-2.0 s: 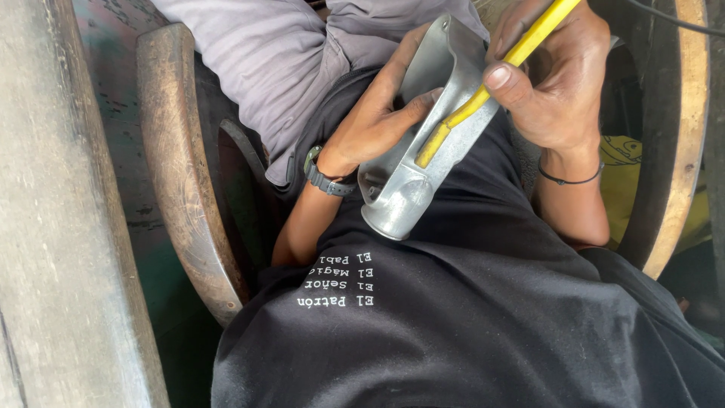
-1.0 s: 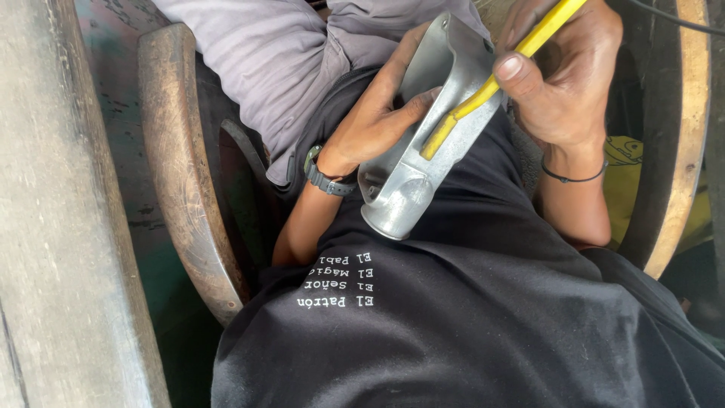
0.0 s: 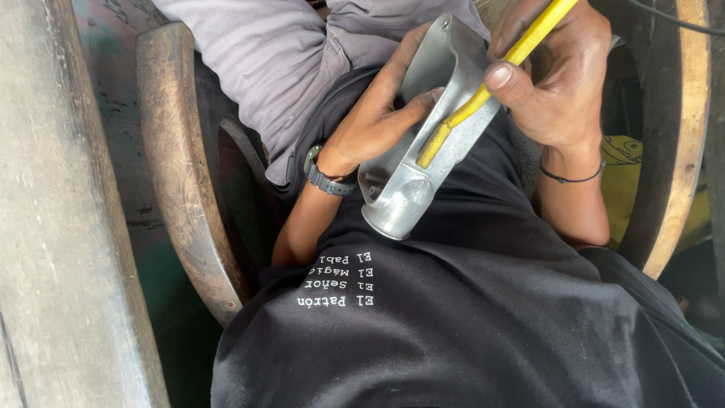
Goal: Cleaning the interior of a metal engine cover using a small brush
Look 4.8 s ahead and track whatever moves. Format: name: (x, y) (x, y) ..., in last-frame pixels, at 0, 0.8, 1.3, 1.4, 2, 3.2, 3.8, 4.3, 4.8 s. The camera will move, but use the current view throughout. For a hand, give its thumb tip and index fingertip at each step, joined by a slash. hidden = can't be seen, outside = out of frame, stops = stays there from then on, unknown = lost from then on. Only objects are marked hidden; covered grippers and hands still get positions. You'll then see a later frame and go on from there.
right hand: (487, 67)/(499, 56) (486, 69)/(495, 59) (484, 74)/(497, 61) (483, 74)/(496, 60) (487, 71)/(495, 60) (486, 67)/(492, 61) (485, 67)/(489, 63) (486, 64)/(489, 72) (485, 65)/(488, 71)

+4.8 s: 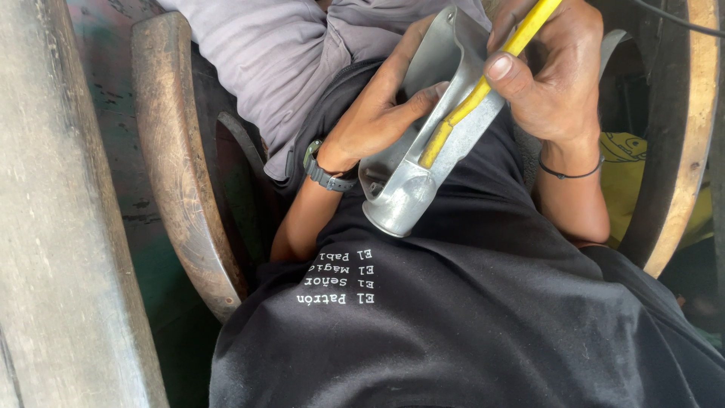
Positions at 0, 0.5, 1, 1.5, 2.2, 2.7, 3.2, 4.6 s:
small yellow brush: (489, 79) (488, 79) (487, 75) (486, 76) (492, 75) (498, 76) (494, 78) (503, 71)
right hand: (492, 57)/(493, 64) (493, 56)/(491, 62) (493, 46)/(487, 54) (494, 44)/(487, 55) (501, 42)/(496, 56) (506, 46)/(504, 56) (502, 50)/(501, 60) (514, 38)/(509, 56)

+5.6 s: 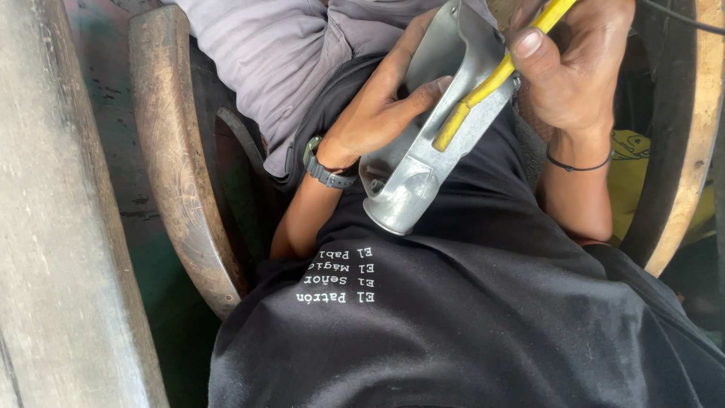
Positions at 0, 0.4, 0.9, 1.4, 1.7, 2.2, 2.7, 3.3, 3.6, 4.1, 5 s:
small yellow brush: (506, 67) (497, 72) (493, 74) (505, 66) (497, 71) (499, 67) (498, 68) (495, 72) (510, 62) (503, 67) (498, 69)
right hand: (517, 31)/(512, 47) (509, 38)/(503, 52) (506, 35)/(500, 56) (518, 27)/(515, 50) (508, 36)/(505, 58) (513, 28)/(509, 54) (512, 28)/(507, 53) (509, 36)/(506, 58) (526, 22)/(528, 38) (517, 27)/(516, 50) (512, 28)/(507, 54)

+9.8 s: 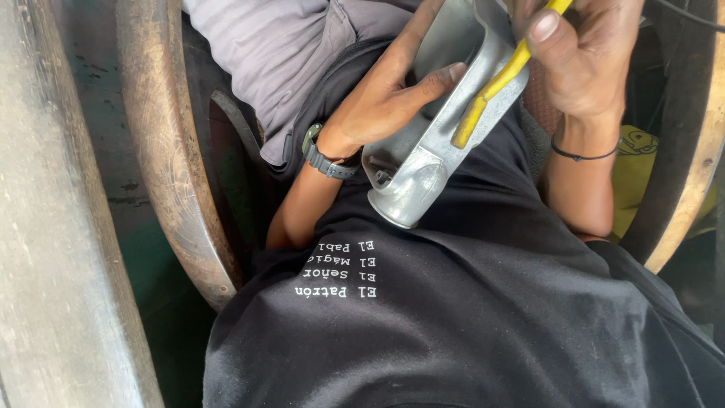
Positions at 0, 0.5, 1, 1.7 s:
right hand: (538, 11)/(541, 21) (541, 12)/(558, 4) (553, 7)/outside (540, 14)/(552, 40)

